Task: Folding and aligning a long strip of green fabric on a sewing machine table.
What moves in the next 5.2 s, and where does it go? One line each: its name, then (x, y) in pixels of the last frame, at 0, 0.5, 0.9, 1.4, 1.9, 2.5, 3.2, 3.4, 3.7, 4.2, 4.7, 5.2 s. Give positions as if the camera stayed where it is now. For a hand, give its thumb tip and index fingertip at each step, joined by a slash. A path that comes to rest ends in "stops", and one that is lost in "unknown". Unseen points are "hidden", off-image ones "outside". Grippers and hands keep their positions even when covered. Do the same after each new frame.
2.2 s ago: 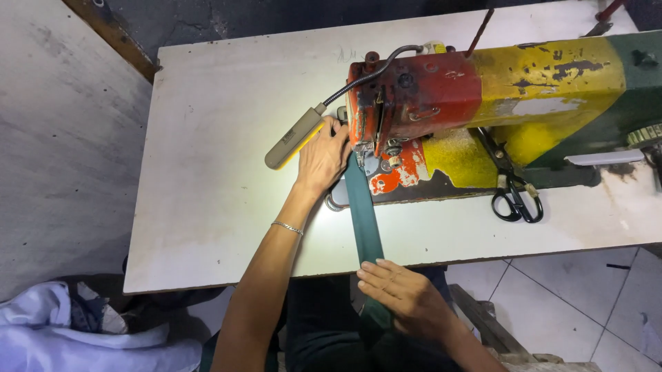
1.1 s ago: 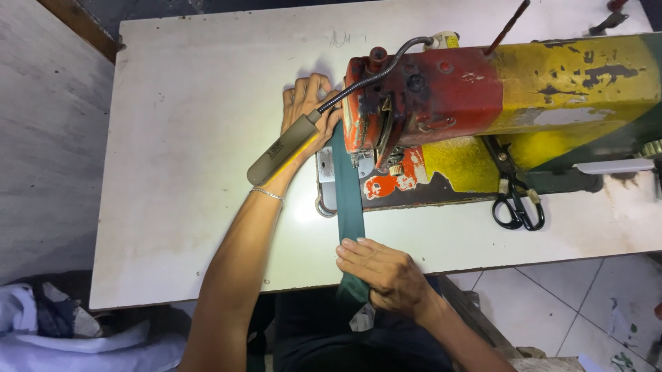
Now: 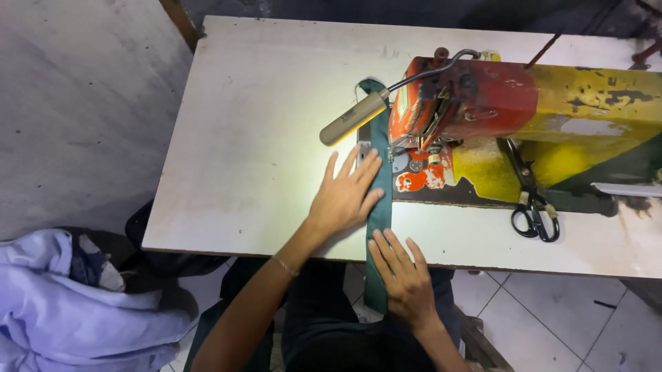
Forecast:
long green fabric strip: (381, 202) (381, 189) (379, 184) (383, 189) (386, 185) (385, 159) stops
left hand: (384, 191)/(381, 157) (387, 300)/(377, 239) (365, 247)/(367, 226) (394, 139)/(392, 122) (390, 132)/(392, 127) (389, 101)/(387, 93) (379, 222)/(381, 191) (379, 254)/(388, 228) (379, 289)/(387, 257) (378, 296)/(386, 258) (378, 317)/(383, 273) (359, 241)/(358, 223)
right hand: (372, 271)/(369, 243) (404, 262)/(403, 245) (366, 236)/(369, 217) (366, 254)/(367, 235) (372, 245)/(369, 223) (372, 209)/(373, 191) (388, 249)/(381, 234) (400, 244)/(395, 231) (392, 249)/(389, 231) (389, 264)/(384, 243) (377, 275)/(384, 242) (376, 275)/(376, 247)

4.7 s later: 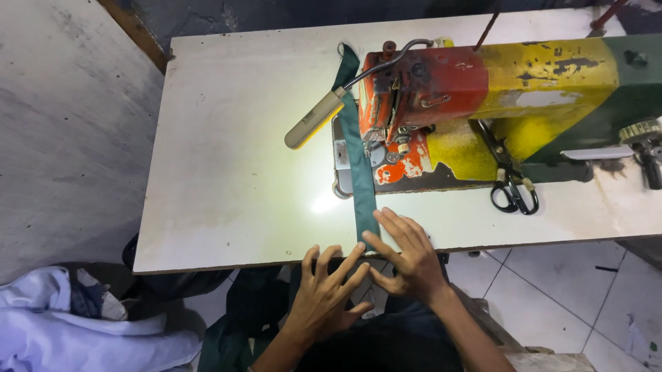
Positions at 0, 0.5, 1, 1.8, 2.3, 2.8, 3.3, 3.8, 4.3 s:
long green fabric strip: (355, 150) (356, 150) (360, 154) (357, 134) (353, 107) (349, 83) (350, 90) (347, 84) (336, 73)
left hand: (369, 309)/(368, 265) (339, 236)/(336, 218) (360, 132)/(352, 130) (355, 111)/(352, 107) (357, 90)/(346, 88) (352, 124)/(353, 120) (358, 173)/(349, 156) (357, 173)/(358, 144) (355, 155)/(357, 128)
right hand: (362, 267)/(363, 234) (362, 267)/(358, 240) (344, 273)/(351, 237) (348, 238)/(352, 217) (343, 202)/(348, 184) (342, 193)/(348, 174) (347, 212)/(354, 187) (353, 190)/(358, 183) (356, 192)/(358, 181)

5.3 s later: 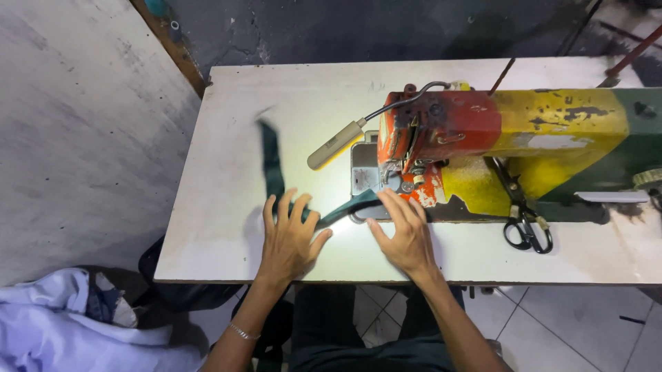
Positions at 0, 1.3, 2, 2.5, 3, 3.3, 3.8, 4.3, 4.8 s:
long green fabric strip: (281, 205) (252, 201) (240, 200) (222, 196) (228, 212) (239, 216) (310, 199) (346, 238) (351, 225)
black tailor scissors: (517, 205) (517, 205) (517, 205) (514, 200) (365, 264) (434, 252) (509, 207) stops
left hand: (332, 233)/(314, 222) (392, 224)/(366, 183) (387, 191)/(354, 160) (330, 234)/(310, 195) (313, 243)/(287, 210) (333, 250)/(311, 215) (380, 238)/(369, 207) (251, 236)/(252, 228) (311, 260)/(319, 227)

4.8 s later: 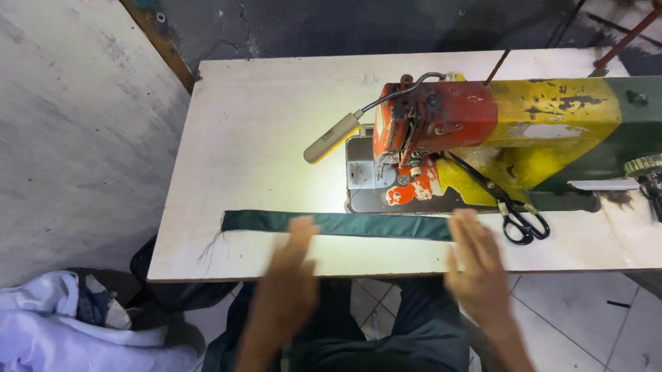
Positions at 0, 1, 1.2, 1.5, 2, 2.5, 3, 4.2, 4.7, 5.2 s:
long green fabric strip: (346, 224) (335, 229) (342, 232) (341, 237) (311, 239) (365, 250) (367, 217) (353, 209) (353, 203) (357, 201)
left hand: (307, 261)/(315, 227) (241, 220)/(235, 199) (234, 226)/(231, 217) (226, 243)/(220, 239) (379, 248)/(392, 248) (381, 259)/(379, 234) (317, 212)/(315, 200) (297, 200)/(299, 200) (296, 200)/(291, 193) (301, 204)/(287, 190)
right hand: (448, 248)/(441, 219) (430, 231)/(431, 205) (446, 229)/(444, 207) (453, 229)/(459, 230) (407, 244)/(392, 240) (412, 247)/(408, 237) (423, 215)/(423, 207) (413, 208)/(416, 209) (415, 207)/(417, 206) (422, 205)/(418, 207)

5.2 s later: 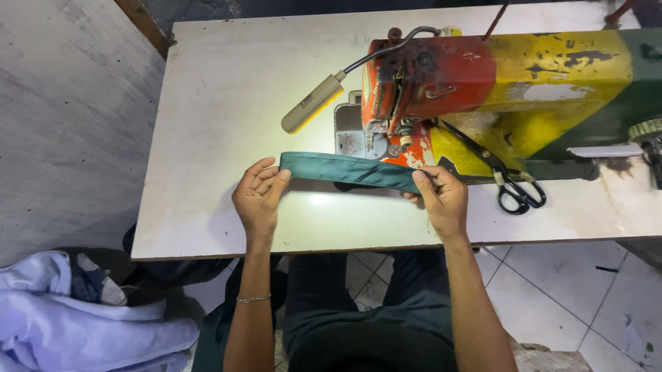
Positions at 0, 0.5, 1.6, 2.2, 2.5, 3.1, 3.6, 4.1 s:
long green fabric strip: (346, 169) (345, 175) (334, 174) (324, 169) (316, 170) (421, 198) (478, 171) (479, 155)
left hand: (287, 174)/(273, 160) (283, 172)/(274, 162) (282, 173)/(282, 166) (290, 179)/(274, 158) (280, 178)/(279, 168) (388, 197)/(385, 198) (443, 224)/(443, 216) (452, 115)/(446, 130)
right hand: (415, 173)/(412, 176) (414, 175)/(415, 183) (414, 176)/(412, 192) (419, 178)/(425, 173) (422, 180)/(415, 173) (493, 183)/(501, 161) (566, 1)/(561, 9) outside/(525, 6)

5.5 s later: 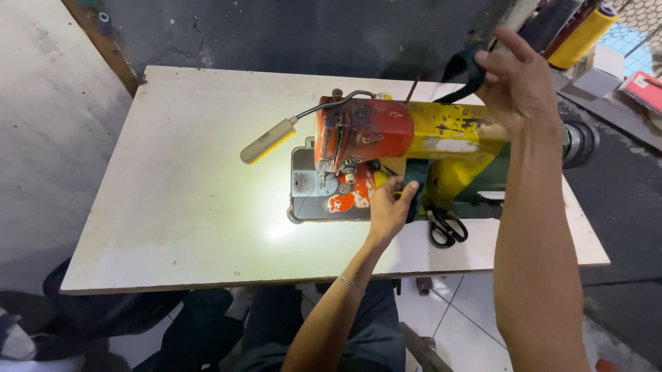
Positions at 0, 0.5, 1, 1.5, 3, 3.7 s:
long green fabric strip: (417, 173) (445, 130) (436, 151) (454, 85) (444, 143) (441, 134)
left hand: (416, 183)/(415, 184) (416, 197)/(405, 195) (423, 210)/(412, 196) (421, 184)/(406, 176) (429, 232)/(432, 224) (418, 178)/(439, 163)
right hand: (480, 61)/(497, 27) (458, 178)/(486, 151) (427, 203)/(430, 192) (496, 9)/(501, 6) (425, 212)/(417, 201) (447, 188)/(444, 176)

